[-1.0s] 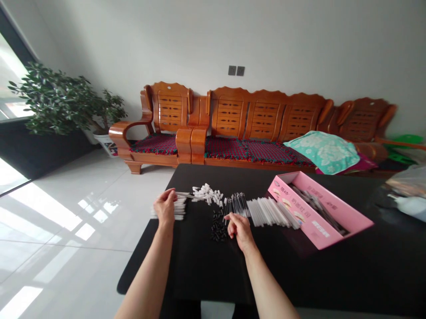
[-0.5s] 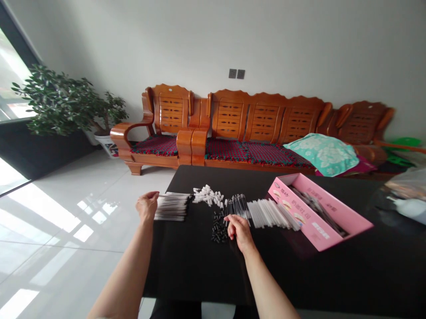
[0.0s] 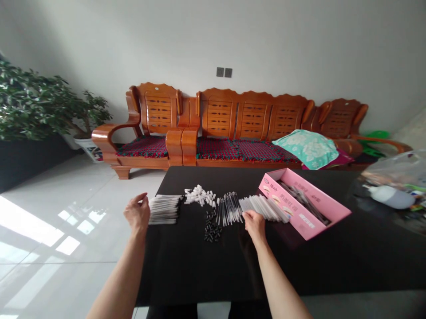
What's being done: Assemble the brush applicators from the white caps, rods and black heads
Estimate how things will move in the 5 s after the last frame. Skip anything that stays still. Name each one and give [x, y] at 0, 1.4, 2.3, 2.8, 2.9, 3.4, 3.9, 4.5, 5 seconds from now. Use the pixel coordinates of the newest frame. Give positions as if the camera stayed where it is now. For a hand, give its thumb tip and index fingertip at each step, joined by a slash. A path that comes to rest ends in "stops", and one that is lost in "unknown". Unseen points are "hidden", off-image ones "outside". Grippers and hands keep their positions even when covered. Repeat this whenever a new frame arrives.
translucent white tube: hidden [239, 213] [241, 209] [237, 207] [236, 207] [231, 208] stops
small black head: hidden hidden hidden hidden hidden hidden hidden [209, 213] [218, 215]
left hand: [147, 198]/[148, 196] [217, 210]/[218, 211] [215, 218]/[215, 217] [212, 221]/[214, 221] [212, 222]/[215, 222] [217, 212]/[219, 209] [201, 203]/[202, 198] [208, 213]/[210, 212] [219, 218]/[218, 216]
right hand: [243, 213]/[241, 217] [237, 217]/[237, 222] [237, 209]/[237, 212] [234, 206]/[234, 209] [234, 207]/[234, 210] [224, 212]/[224, 211] [233, 213]/[231, 214] [230, 214]/[229, 214] [227, 213]/[227, 215]

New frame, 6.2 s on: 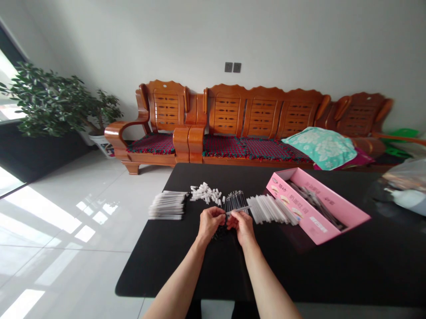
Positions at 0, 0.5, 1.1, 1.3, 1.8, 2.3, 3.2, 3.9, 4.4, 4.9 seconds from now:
left hand: [225, 215]/[225, 214] [227, 212]/[225, 218] [227, 213]/[224, 215] [225, 209]/[224, 218] [227, 212]/[224, 217] [228, 212]/[224, 215] [226, 210]/[224, 216] [213, 215]/[216, 212] [208, 207]/[209, 204] [206, 205]/[208, 204]

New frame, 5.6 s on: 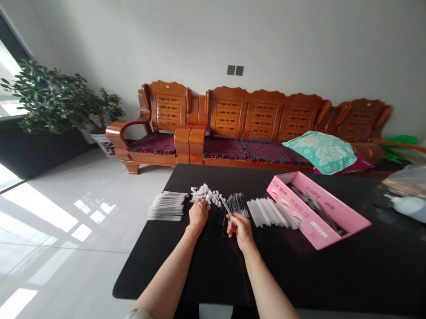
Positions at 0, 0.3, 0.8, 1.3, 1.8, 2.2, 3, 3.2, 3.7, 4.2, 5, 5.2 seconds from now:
translucent white tube: [228, 208] [223, 208] [214, 212] [215, 214] [215, 214] [216, 214] [167, 197] [168, 198] hidden hidden hidden hidden
left hand: [208, 207]/[207, 206] [206, 203]/[208, 202] [206, 202]/[207, 201] [210, 203]/[209, 207] [210, 203]/[210, 204] [210, 204]/[211, 204] [156, 193]/[157, 194] [154, 196]/[155, 196] [195, 207]/[198, 205] [197, 210]/[201, 209] [205, 211]/[206, 210] [221, 212]/[222, 211]
right hand: [231, 216]/[227, 216] [229, 217]/[226, 219] [225, 220]/[222, 222] [223, 219]/[222, 222] [222, 218]/[219, 224] [224, 217]/[222, 225] [226, 216]/[222, 221] [226, 216]/[222, 222] [232, 215]/[229, 220] [253, 217]/[254, 218] [242, 218]/[242, 223] [241, 219]/[242, 223]

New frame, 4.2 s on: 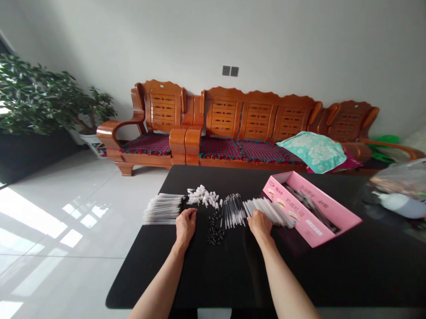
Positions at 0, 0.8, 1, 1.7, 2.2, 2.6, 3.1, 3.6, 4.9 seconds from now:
translucent white tube: hidden [241, 217] [240, 215] [241, 216] [242, 213] [242, 208] [238, 209] [232, 213] [236, 214]
left hand: [194, 212]/[197, 211] [202, 212]/[203, 212] [219, 213]/[219, 212] [218, 209]/[218, 209] [214, 215]/[217, 213] [217, 218]/[218, 218] [218, 218]/[219, 218] [219, 206]/[221, 201] [210, 210]/[209, 209]
right hand: [250, 217]/[251, 218] [239, 219]/[240, 224] [238, 219]/[239, 224] [240, 218]/[238, 222] [241, 215]/[240, 215] [240, 207]/[240, 208] [236, 209]/[236, 210] [224, 216]/[225, 216] [232, 214]/[234, 213]

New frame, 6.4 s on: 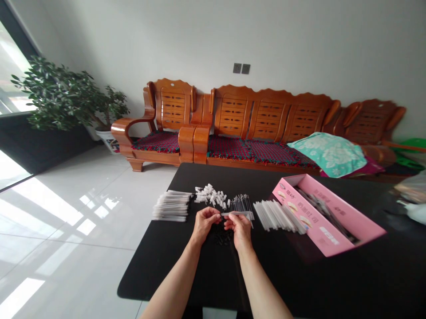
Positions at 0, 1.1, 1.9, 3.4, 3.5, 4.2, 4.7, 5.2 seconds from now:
translucent white tube: [237, 214] [237, 214] [236, 214] [238, 212] [238, 211] [225, 208] [215, 214] [213, 213]
left hand: [222, 214]/[220, 215] [219, 212]/[219, 221] [221, 213]/[220, 211] [219, 209]/[217, 205] [214, 203]/[213, 199] [207, 202]/[207, 202] stops
right hand: [229, 214]/[231, 213] [230, 214]/[231, 214] [230, 214]/[231, 214] [232, 214]/[231, 216] [232, 215]/[232, 216] [228, 218]/[224, 219] [223, 222]/[220, 227] [217, 217]/[215, 223]

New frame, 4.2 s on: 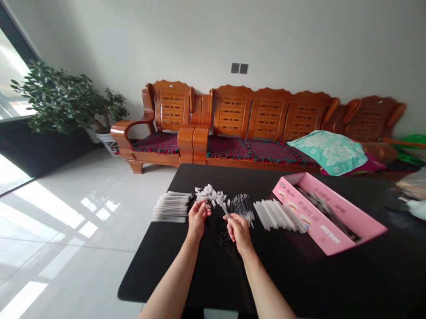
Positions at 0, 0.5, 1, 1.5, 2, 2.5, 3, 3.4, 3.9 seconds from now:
translucent white tube: [224, 208] [215, 214] [212, 213] [212, 213] [171, 200] hidden hidden hidden hidden
left hand: [206, 203]/[206, 202] [207, 204]/[208, 203] [207, 205]/[208, 201] [207, 205]/[209, 202] [157, 197]/[158, 195] [156, 199]/[156, 196] [202, 213]/[203, 209] [202, 214]/[204, 211] [225, 217]/[226, 215]
right hand: [228, 218]/[224, 219] [223, 222]/[219, 227] [217, 218]/[215, 223] [217, 215]/[215, 224] [235, 215]/[231, 222] [242, 217]/[240, 221] [261, 220]/[260, 220] [247, 216]/[248, 218] [242, 219]/[241, 222]

